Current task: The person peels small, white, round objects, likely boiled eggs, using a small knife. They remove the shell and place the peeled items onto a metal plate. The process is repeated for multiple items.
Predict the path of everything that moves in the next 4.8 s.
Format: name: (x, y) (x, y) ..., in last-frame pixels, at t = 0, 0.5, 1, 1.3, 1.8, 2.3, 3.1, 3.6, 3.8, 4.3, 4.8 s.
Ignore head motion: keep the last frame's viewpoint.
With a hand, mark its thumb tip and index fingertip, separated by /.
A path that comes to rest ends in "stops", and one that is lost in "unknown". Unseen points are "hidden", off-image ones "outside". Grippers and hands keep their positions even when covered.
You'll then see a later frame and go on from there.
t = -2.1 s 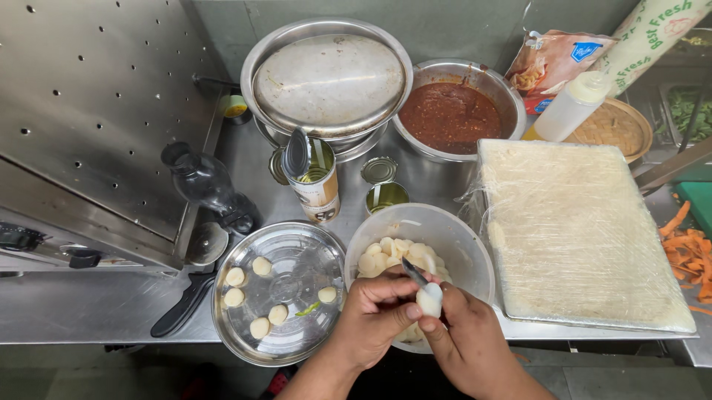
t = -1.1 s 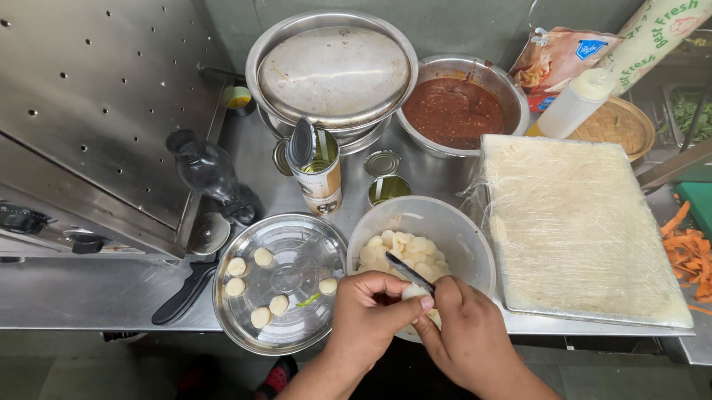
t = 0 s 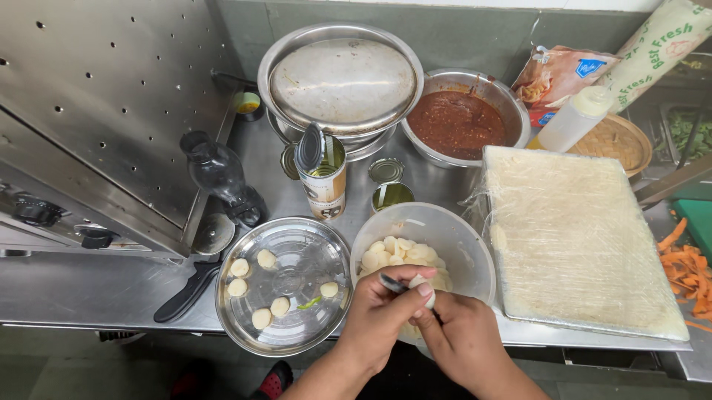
small paring knife: (394, 284) (451, 238) (455, 253) (459, 265) (436, 277) (411, 297) (431, 260) (416, 286) (415, 288) (438, 253) (459, 245)
white round water chestnut: (267, 259) (267, 259) (301, 257) (324, 256) (436, 302) (439, 302) (436, 295) (441, 293) (438, 287) (410, 263) hidden
white round water chestnut: (280, 307) (280, 307) (280, 307) (280, 307) (280, 307) (280, 307) (280, 307) (280, 307) (280, 307) (280, 307) (326, 305)
left hand: (425, 293)/(428, 275) (413, 282)/(405, 256) (280, 255)/(279, 243) (327, 277)/(324, 244) (430, 322)/(436, 286) (433, 322)/(434, 283) (425, 310)/(430, 277) (431, 306)/(435, 274) (427, 301)/(431, 270) (411, 276)/(405, 255) (294, 292)/(291, 265)
right hand: (412, 309)/(420, 314) (458, 280)/(475, 253) (454, 275)/(469, 260) (452, 297)/(460, 284) (430, 327)/(453, 293) (429, 322)/(433, 315) (423, 316)/(440, 271) (429, 310)/(433, 310) (435, 306)/(427, 316) (449, 280)/(469, 277) (457, 284)/(473, 231)

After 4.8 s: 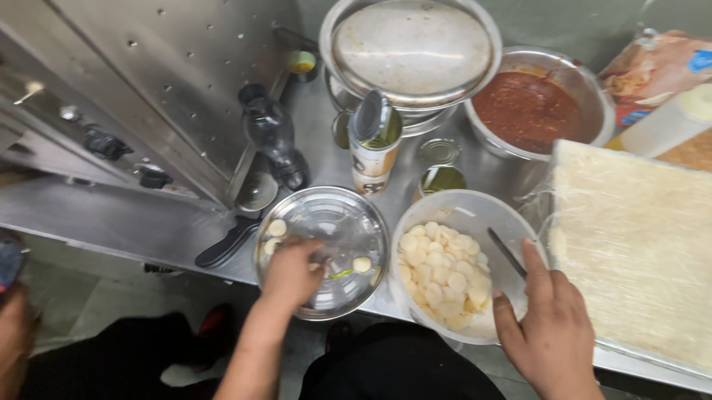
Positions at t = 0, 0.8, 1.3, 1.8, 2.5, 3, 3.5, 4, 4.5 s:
small paring knife: (508, 254) (485, 279) (477, 287) (462, 296) (474, 279) (461, 289) (470, 289) (523, 283) (497, 271)
white round water chestnut: (360, 285) (489, 313) (507, 316) (487, 307) (490, 317) (488, 308) (465, 289) hidden hidden
white round water chestnut: (297, 285) (297, 285) (297, 285) (297, 285) (297, 285) (297, 285) (297, 285) (315, 275) (332, 266)
left hand: (324, 266)/(325, 240) (476, 320)/(487, 291) (486, 325)/(495, 296) (466, 317)/(474, 282) (468, 321)/(477, 299) (469, 314)/(476, 293) (469, 297)/(471, 274) (336, 236)/(338, 217) (335, 280)/(333, 250)
right hand: (498, 295)/(529, 243) (467, 336)/(496, 312) (483, 330)/(493, 321) (469, 322)/(462, 320) (468, 328)/(488, 308) (472, 319)/(470, 318) (483, 310)/(469, 324) (531, 288)/(508, 285) (484, 289)/(486, 283)

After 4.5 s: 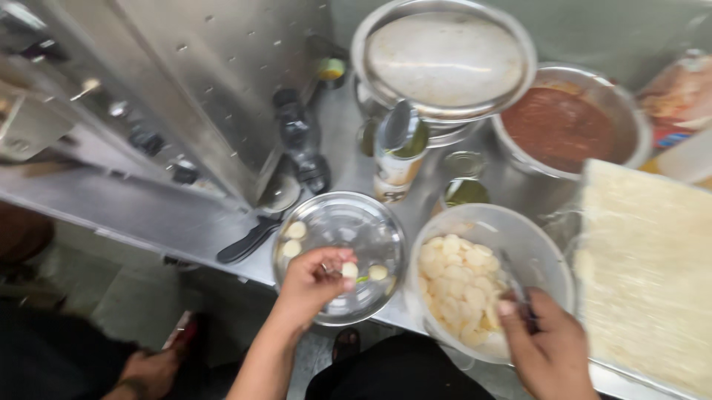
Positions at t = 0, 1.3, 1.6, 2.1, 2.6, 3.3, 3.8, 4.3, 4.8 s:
small paring knife: (517, 289) (491, 306) (492, 286) (468, 298) (478, 297) (538, 292) (528, 280) (488, 296) (471, 308)
white round water chestnut: (349, 270) (515, 308) (506, 322) (513, 327) (513, 314) hidden hidden hidden hidden
white round water chestnut: (296, 230) (296, 230) (296, 230) (296, 230) (296, 230) (307, 226) (314, 223) (474, 304) (493, 328)
left hand: (351, 285)/(351, 254) (482, 318)/(489, 286) (470, 324)/(484, 299) (479, 328)/(484, 312) (482, 320)/(490, 287) (332, 235)/(334, 223) (317, 230)/(317, 221) (480, 316)/(479, 298) (500, 339)/(497, 316)
right hand: (503, 306)/(504, 300) (490, 328)/(488, 324) (470, 333)/(498, 307) (481, 336)/(488, 332) (497, 324)/(473, 343) (529, 326)/(563, 268) (513, 315)/(543, 276) (472, 348)/(508, 314) (480, 344)/(505, 334)

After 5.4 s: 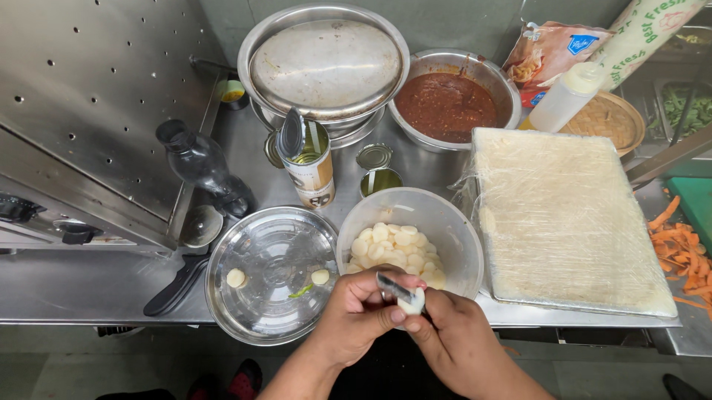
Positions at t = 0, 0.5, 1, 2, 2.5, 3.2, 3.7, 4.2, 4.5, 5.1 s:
small paring knife: (394, 288) (402, 273) (398, 281) (402, 263) (395, 258) (388, 255) (379, 261) (424, 227) (441, 239) (406, 270)
white round water chestnut: (411, 302) (408, 306) (413, 310) (406, 295) (407, 287) (412, 268) (408, 258) hidden hidden hidden
white round water chestnut: (236, 278) (236, 278) (236, 278) (236, 278) (236, 278) (236, 278) (236, 278) (236, 278) (286, 278) (390, 279)
left hand: (406, 312)/(414, 283) (398, 312)/(410, 288) (405, 318)/(414, 296) (397, 305)/(408, 281) (414, 294)/(414, 280) (418, 271)/(412, 277) (415, 262)/(409, 247) (343, 266)/(343, 245) (250, 282)/(238, 274) (393, 317)/(399, 281)
right hand: (405, 319)/(417, 313) (396, 324)/(418, 286) (400, 332)/(428, 306) (393, 321)/(416, 279) (403, 304)/(429, 275) (406, 283)/(428, 279) (404, 279)/(426, 282) (414, 274)/(440, 213) (430, 279)/(466, 218) (400, 323)/(419, 290)

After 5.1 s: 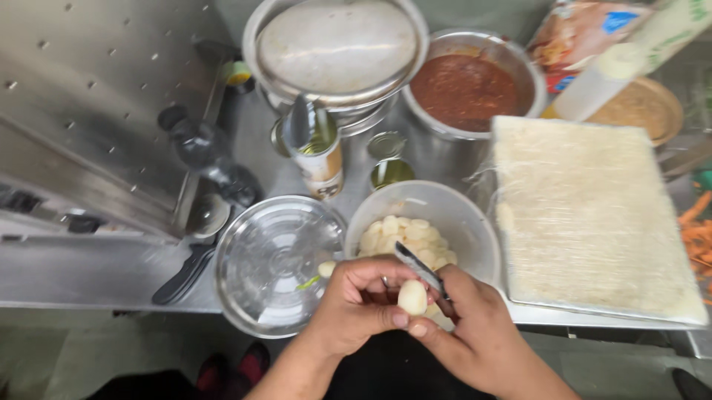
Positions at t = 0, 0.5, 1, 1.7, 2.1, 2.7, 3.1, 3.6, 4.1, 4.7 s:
small paring knife: (421, 268) (413, 281) (419, 252) (409, 281) (423, 241) (412, 243) (436, 247) (415, 252) (411, 262) (443, 242)
white round water chestnut: (413, 297) (436, 299) (427, 293) (425, 280) (419, 272) (426, 281) (431, 275) (432, 276) (431, 271) hidden
left hand: (406, 318)/(414, 279) (422, 317)/(428, 282) (415, 309)/(420, 274) (418, 298)/(424, 262) (417, 278)/(416, 269) (426, 283)/(420, 282) (429, 280)/(424, 279) (434, 285)/(424, 277) (428, 304)/(422, 246) (315, 238)/(319, 228)
right hand: (413, 323)/(434, 289) (422, 327)/(436, 304) (412, 318)/(430, 278) (425, 293)/(420, 307) (428, 291)/(440, 271) (416, 298)/(445, 268) (420, 293)/(451, 279) (423, 291)/(445, 278) (421, 283)/(423, 281) (465, 256)/(461, 243)

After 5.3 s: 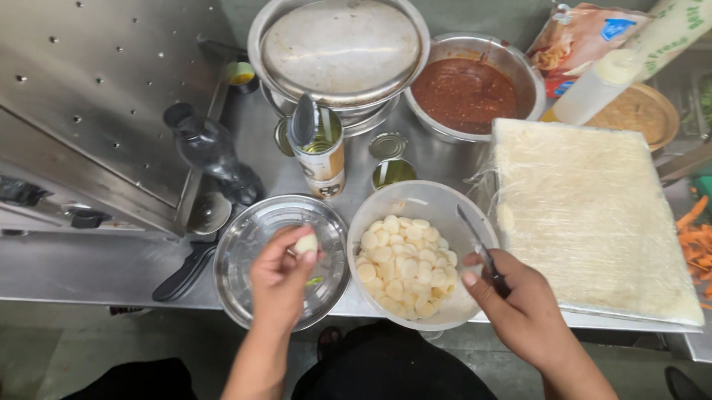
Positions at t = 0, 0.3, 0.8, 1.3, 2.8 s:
small paring knife: (478, 244) (420, 260) (423, 264) (423, 275) (431, 244)
white round water chestnut: (306, 244) (410, 286) (429, 292) (424, 283) (433, 257)
left hand: (322, 258)/(320, 233) (406, 300)/(412, 270) (417, 306)/(423, 278) (419, 296)/(421, 265) (425, 269)/(429, 254)
right hand: (466, 277)/(469, 271) (415, 312)/(432, 285) (423, 313)/(444, 295) (428, 298)/(429, 300) (452, 263)/(437, 289)

